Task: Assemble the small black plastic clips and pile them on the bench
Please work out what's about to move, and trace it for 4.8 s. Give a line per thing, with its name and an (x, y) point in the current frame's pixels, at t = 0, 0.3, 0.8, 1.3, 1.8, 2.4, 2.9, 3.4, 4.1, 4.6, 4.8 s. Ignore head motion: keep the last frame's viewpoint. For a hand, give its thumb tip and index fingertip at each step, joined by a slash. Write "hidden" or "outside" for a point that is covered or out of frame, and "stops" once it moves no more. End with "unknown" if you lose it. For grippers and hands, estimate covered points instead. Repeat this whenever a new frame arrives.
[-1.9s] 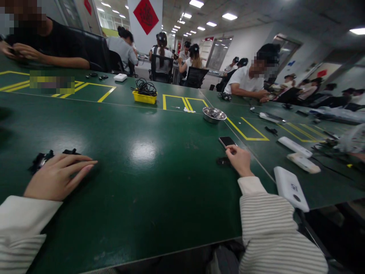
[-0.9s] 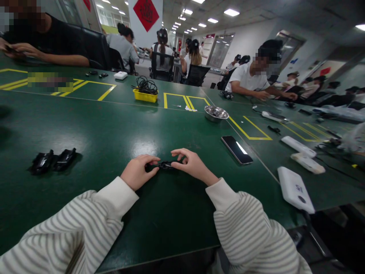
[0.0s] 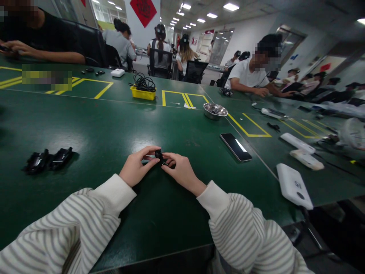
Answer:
black plastic clip: (161, 158) (160, 158) (153, 156) (155, 177) (154, 177) (154, 177) (154, 177) (154, 177) (159, 176) stops
small metal pin: hidden hidden (163, 164) (168, 157) stops
left hand: (160, 160)/(161, 150) (160, 161)/(162, 150) (155, 161)/(155, 151) (153, 180)/(158, 169) (152, 180)/(161, 169) (154, 181)/(161, 168) (152, 181)/(161, 169) (154, 180)/(160, 173) stops
right hand: (163, 167)/(161, 154) (165, 167)/(161, 154) (165, 167)/(163, 162) (176, 170)/(174, 172) (161, 172)/(160, 172) (158, 175)/(157, 176) (158, 175)/(156, 176) (159, 174)/(158, 175) (180, 166)/(178, 166) (160, 176)/(159, 177) (162, 176)/(159, 177)

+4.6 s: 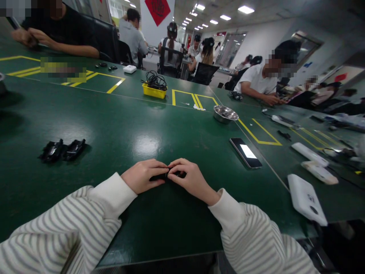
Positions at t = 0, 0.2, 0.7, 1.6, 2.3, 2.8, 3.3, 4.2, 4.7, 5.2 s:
black plastic clip: (167, 174) (167, 175) (168, 174) (168, 178) (167, 173) (168, 173) (166, 171) (91, 159) (62, 156) hidden
left hand: (164, 179)/(170, 173) (164, 180)/(170, 173) (164, 180)/(170, 174) (164, 182)/(170, 175) (163, 179)/(168, 172) (163, 179)/(167, 172) (161, 176)/(165, 169) (95, 161)/(93, 154) (78, 156)/(66, 145) unknown
right hand: (170, 176)/(169, 176) (171, 176)/(168, 177) (170, 176)/(170, 177) (182, 165)/(181, 165) (173, 175)/(172, 177) (171, 176)/(169, 175) (171, 177)/(168, 173) (109, 163)/(104, 153) (154, 162)/(148, 153) (173, 167)/(166, 158)

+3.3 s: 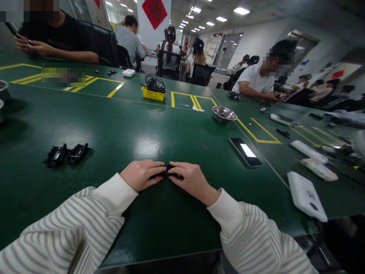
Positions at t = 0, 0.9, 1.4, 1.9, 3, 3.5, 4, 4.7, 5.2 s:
black plastic clip: (167, 172) (94, 162) (66, 160) hidden (170, 155) (174, 149) (164, 151) (170, 171) (169, 170)
left hand: (162, 177)/(166, 170) (98, 164)/(96, 157) (81, 160)/(69, 149) unknown
right hand: (172, 177)/(169, 174) (111, 166)/(107, 156) (156, 164)/(149, 155) (174, 167)/(166, 159) (177, 165)/(176, 153) (175, 163)/(175, 151) (180, 159)/(175, 154) (187, 162)/(185, 162) (174, 168)/(173, 168)

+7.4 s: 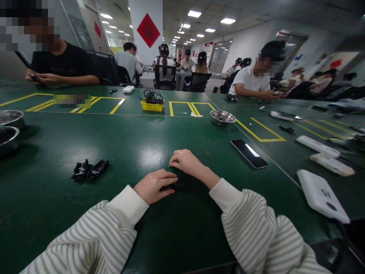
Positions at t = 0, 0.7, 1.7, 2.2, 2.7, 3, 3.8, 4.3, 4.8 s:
small metal pin: (169, 166) hidden hidden hidden hidden hidden (191, 170) (184, 170) (177, 169)
right hand: (171, 164)/(170, 166) (183, 177)/(181, 179) (178, 180)/(176, 182) (177, 181)/(177, 182) (187, 167)/(187, 169) (189, 169)/(189, 171) (193, 168)/(189, 169) (197, 170)/(192, 170) (178, 170)/(177, 168)

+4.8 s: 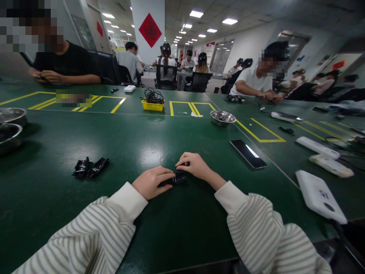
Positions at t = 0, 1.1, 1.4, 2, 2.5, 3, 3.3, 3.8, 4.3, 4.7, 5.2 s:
black plastic clip: (175, 180) (174, 179) (173, 178) (173, 178) (174, 178) (186, 171) (206, 165) (218, 155) (227, 151) stops
black plastic clip: (98, 167) (98, 167) (98, 167) (98, 167) (98, 167) (98, 167) (98, 167) (98, 167) (89, 164) (169, 167) (165, 170)
left hand: (170, 185)/(176, 177) (170, 185)/(175, 177) (170, 185)/(175, 177) (170, 185)/(174, 177) (170, 184)/(174, 176) (181, 177)/(185, 170) (200, 169)/(205, 163) (184, 169)/(186, 156) (123, 164)/(112, 152) (171, 173)/(170, 155) (159, 174)/(163, 158)
right hand: (177, 169)/(176, 167) (185, 169)/(184, 171) (180, 176)/(179, 178) (178, 177)/(177, 180) (178, 184)/(176, 179) (191, 175)/(186, 172) (208, 169)/(205, 165) (218, 159)/(220, 154) (223, 153)/(228, 145) (178, 166)/(177, 156) (173, 177)/(170, 169)

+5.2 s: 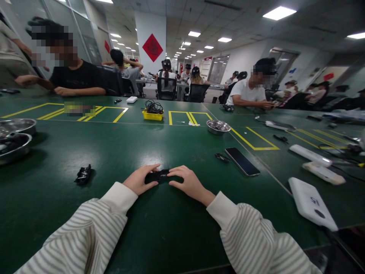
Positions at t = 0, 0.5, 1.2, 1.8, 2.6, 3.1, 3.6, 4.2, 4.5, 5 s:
black plastic clip: (161, 177) (170, 172) (165, 183) (169, 188) stops
left hand: (156, 181)/(161, 165) (164, 168)/(167, 164) (164, 185)/(166, 178) (167, 193)/(172, 184) (167, 193)/(173, 182) (167, 193)/(174, 182) (168, 193)/(173, 183) (168, 193)/(176, 185) (168, 192)/(175, 186) (167, 192)/(173, 184)
right hand: (170, 184)/(167, 176) (174, 179)/(170, 169) (180, 176)/(180, 172) (182, 174)/(182, 175) (174, 186)/(172, 187) (173, 187)/(171, 188) (172, 188)/(171, 189) (173, 185)/(173, 187) (174, 173)/(173, 171) (189, 182)/(187, 182)

